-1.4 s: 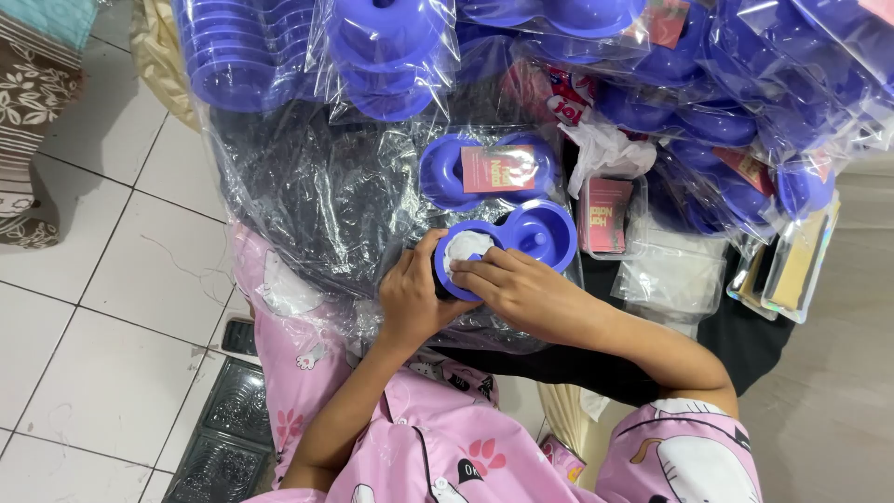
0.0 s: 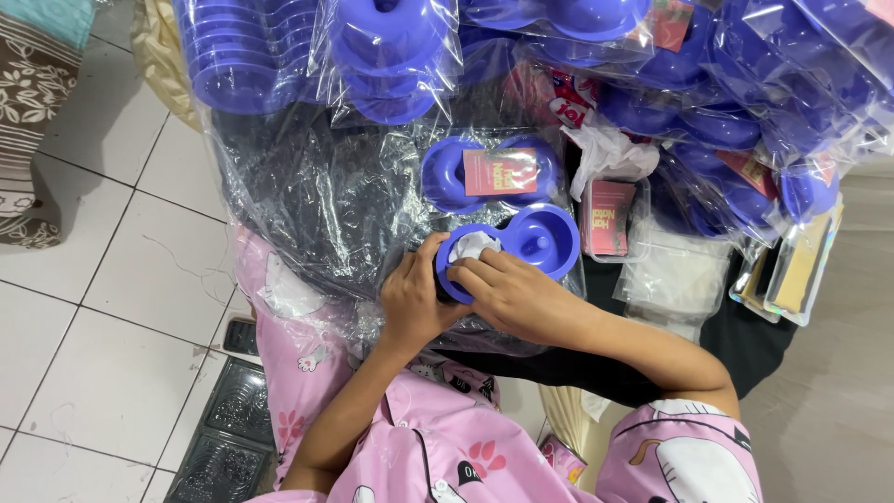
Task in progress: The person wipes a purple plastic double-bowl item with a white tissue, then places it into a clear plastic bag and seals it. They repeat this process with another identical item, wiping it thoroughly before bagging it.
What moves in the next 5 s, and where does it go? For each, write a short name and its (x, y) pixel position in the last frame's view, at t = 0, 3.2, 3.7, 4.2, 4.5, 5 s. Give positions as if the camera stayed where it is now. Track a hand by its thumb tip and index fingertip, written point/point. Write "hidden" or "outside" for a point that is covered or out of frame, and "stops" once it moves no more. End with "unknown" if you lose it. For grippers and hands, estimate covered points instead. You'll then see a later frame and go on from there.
purple double-bowl plastic mold: (508, 251) (512, 284) stops
crumpled white tissue: (472, 249) (514, 224) stops
clear plastic bag: (670, 274) hidden (680, 305) (592, 313) (455, 290) (439, 335)
left hand: (495, 293)/(447, 236) (599, 312)/(607, 307) (567, 387)/(612, 336) (535, 340)/(549, 325) (470, 337)/(477, 335) (440, 380)/(469, 419)

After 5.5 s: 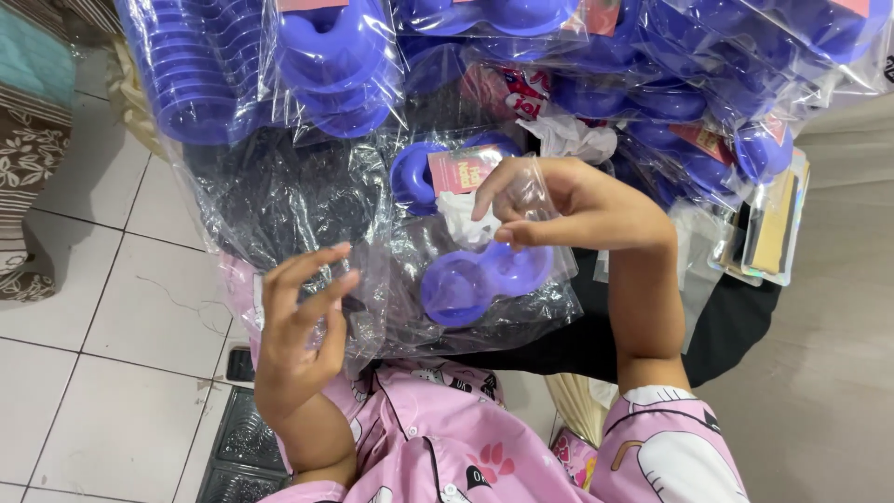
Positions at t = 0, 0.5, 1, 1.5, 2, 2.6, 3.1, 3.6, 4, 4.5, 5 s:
purple double-bowl plastic mold: (486, 275) (486, 275) (486, 275) (486, 275) (486, 275) (486, 275) (486, 275) (486, 275) (486, 281) (523, 233) (529, 165)
clear plastic bag: (447, 258) (508, 276) (509, 298) (512, 300) (471, 291) (435, 283) (430, 310) (426, 309) (426, 302) (434, 309) (442, 313)
left hand: (333, 298)/(357, 278) (456, 265)/(434, 208) (448, 284)/(425, 238) (453, 286)/(434, 241) (434, 276)/(404, 232) (404, 301)/(381, 243) (466, 279)/(473, 242) (425, 264)/(422, 239) (415, 262)/(403, 225) (433, 271)/(423, 235) (432, 282)/(418, 231)
right hand: (498, 238)/(473, 209) (550, 225)/(456, 213) (515, 188)/(461, 231) (459, 262)/(443, 253) (495, 225)/(487, 222) (538, 173)/(527, 165) (482, 248)/(480, 242) (516, 256)/(499, 215) (530, 238)/(520, 207) (576, 191)/(571, 181) (608, 104)/(647, 114)

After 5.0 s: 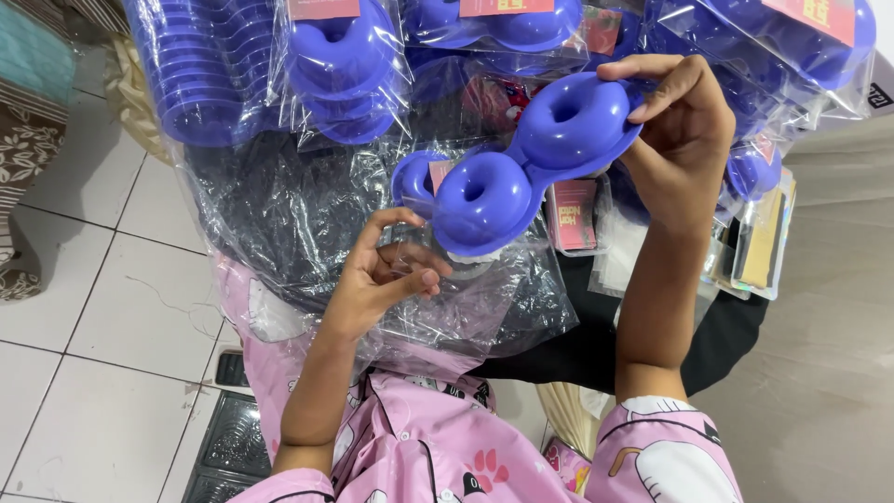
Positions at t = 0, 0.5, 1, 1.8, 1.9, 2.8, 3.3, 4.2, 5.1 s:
purple double-bowl plastic mold: (531, 165) (526, 198) (502, 221) (482, 240) (475, 230) (467, 216) (475, 223) (474, 224) (475, 255)
clear plastic bag: (440, 310) (453, 310) (466, 301) (468, 305) (465, 297) (457, 291) (449, 295) (450, 282) (460, 274)
left hand: (432, 280)/(419, 229) (435, 283)/(430, 225) (434, 290)/(438, 228) (456, 304)/(443, 219) (454, 296)/(434, 213) (457, 286)/(430, 213) (472, 296)/(450, 225) (466, 274)/(444, 208) (467, 288)/(449, 207)
right hand: (607, 109)/(644, 119) (597, 136)/(631, 137) (558, 157)/(590, 157) (535, 193)/(534, 196) (544, 195)/(517, 191) (508, 219)/(520, 181) (494, 246)/(491, 238) (511, 207)/(520, 194) (522, 164)/(535, 161)

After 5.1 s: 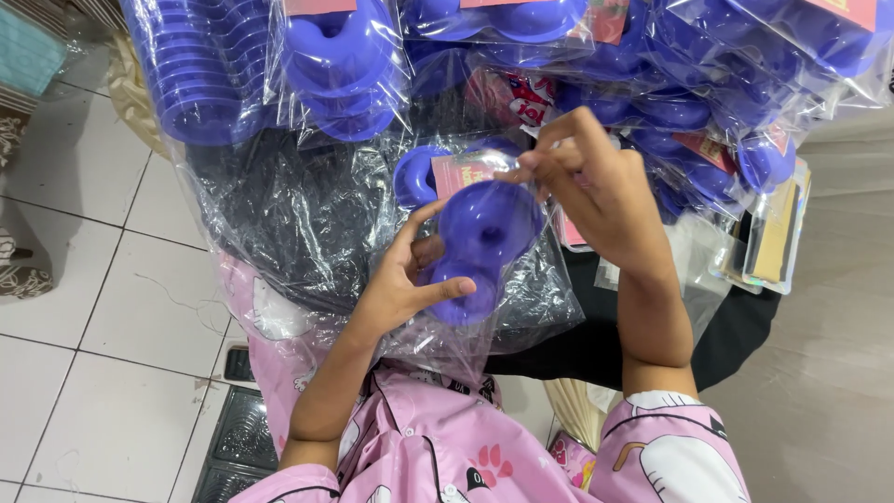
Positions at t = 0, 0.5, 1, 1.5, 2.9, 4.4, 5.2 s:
purple double-bowl plastic mold: (478, 257) (482, 222) (478, 235) (469, 278) (466, 230) (399, 224) (407, 227)
clear plastic bag: (464, 272) (482, 232) (481, 235) (481, 232) (467, 200) (400, 178) (407, 175)
left hand: (471, 286)/(452, 204) (461, 298)/(458, 227) (453, 321)/(455, 223) (458, 322)/(463, 234) (461, 328)/(453, 225) (410, 293)/(381, 197) (413, 293)/(387, 199)
right hand: (526, 160)/(539, 156) (543, 172)/(544, 146) (543, 153)/(551, 149) (542, 159)/(544, 156) (487, 207)/(478, 120) (516, 207)/(515, 174) (549, 226)/(540, 198)

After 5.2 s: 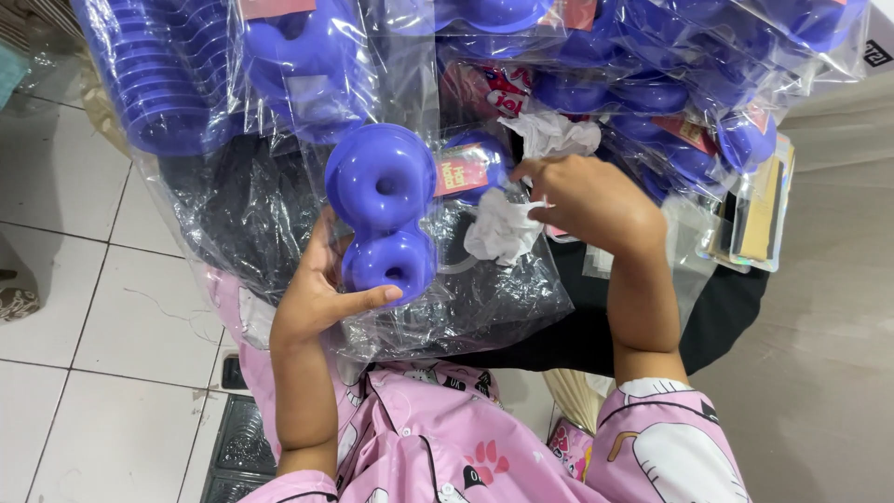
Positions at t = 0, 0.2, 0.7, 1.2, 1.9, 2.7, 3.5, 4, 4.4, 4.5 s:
purple double-bowl plastic mold: (384, 228) (390, 232) (401, 236) (404, 239) (406, 243) (418, 264) (425, 301) (425, 295) (431, 288) (429, 287)
clear plastic bag: (380, 175) (390, 176) (406, 172) (413, 177) (417, 182) (451, 207) (469, 265) (470, 265) (477, 259) (477, 258)
red label card: (563, 202) (563, 202) (563, 202) (565, 202) (571, 182) (581, 148) (526, 236) (510, 256) (466, 297) (465, 296)
left hand: (395, 294)/(362, 200) (403, 299)/(365, 198) (407, 296)/(378, 202) (409, 297)/(382, 207) (413, 303)/(389, 213) (412, 318)/(401, 218) (406, 350)/(424, 262) (411, 346)/(425, 264) (421, 341)/(436, 264) (422, 339)/(437, 262)
right hand: (531, 217)/(521, 189) (589, 201)/(588, 184) (579, 190)/(567, 180) (581, 200)/(581, 185) (596, 180)/(601, 163) (601, 126)/(595, 91) (583, 216)/(535, 177) (562, 224)/(533, 210) (502, 271)/(497, 258) (500, 272)/(491, 258)

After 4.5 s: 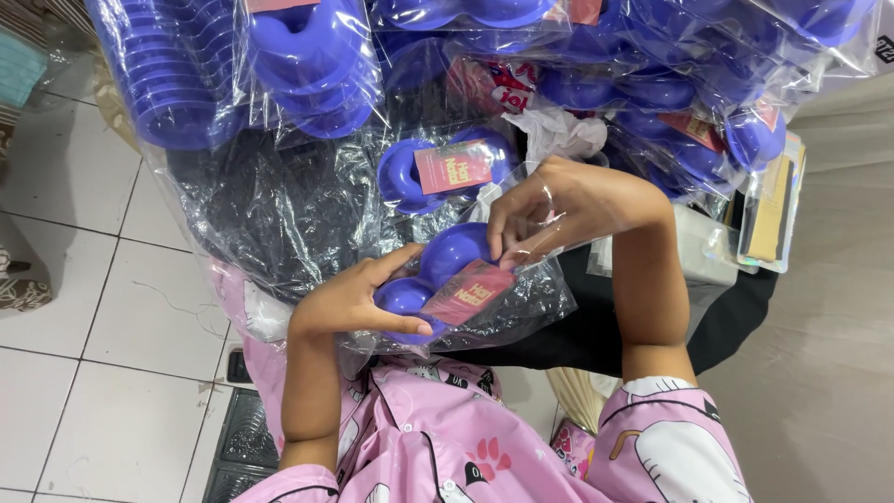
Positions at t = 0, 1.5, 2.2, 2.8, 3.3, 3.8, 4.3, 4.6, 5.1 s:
purple double-bowl plastic mold: (434, 284) (417, 231) (419, 247) (420, 258) (427, 256) (429, 268) (429, 275) (427, 276) (434, 260)
clear plastic bag: (482, 256) (426, 196) (416, 243) (417, 252) (427, 253) (429, 265) (437, 278) (437, 281) (444, 263)
red label card: (469, 292) (441, 244) hidden hidden hidden hidden hidden hidden hidden
left hand: (426, 335)/(442, 259) (428, 291)/(402, 195) (351, 263)/(351, 254) (357, 258)/(351, 265) (397, 282)/(376, 257) (410, 306)/(387, 284) (450, 329)/(419, 311) (446, 327)/(430, 299) (436, 297)/(418, 253)
right hand: (505, 270)/(496, 256) (482, 180)/(475, 171) (485, 226)/(485, 220) (484, 236)/(477, 236) (493, 244)/(467, 218) (482, 265)/(506, 260) (487, 305)/(493, 280) (481, 309)/(460, 280) (488, 259)/(464, 233)

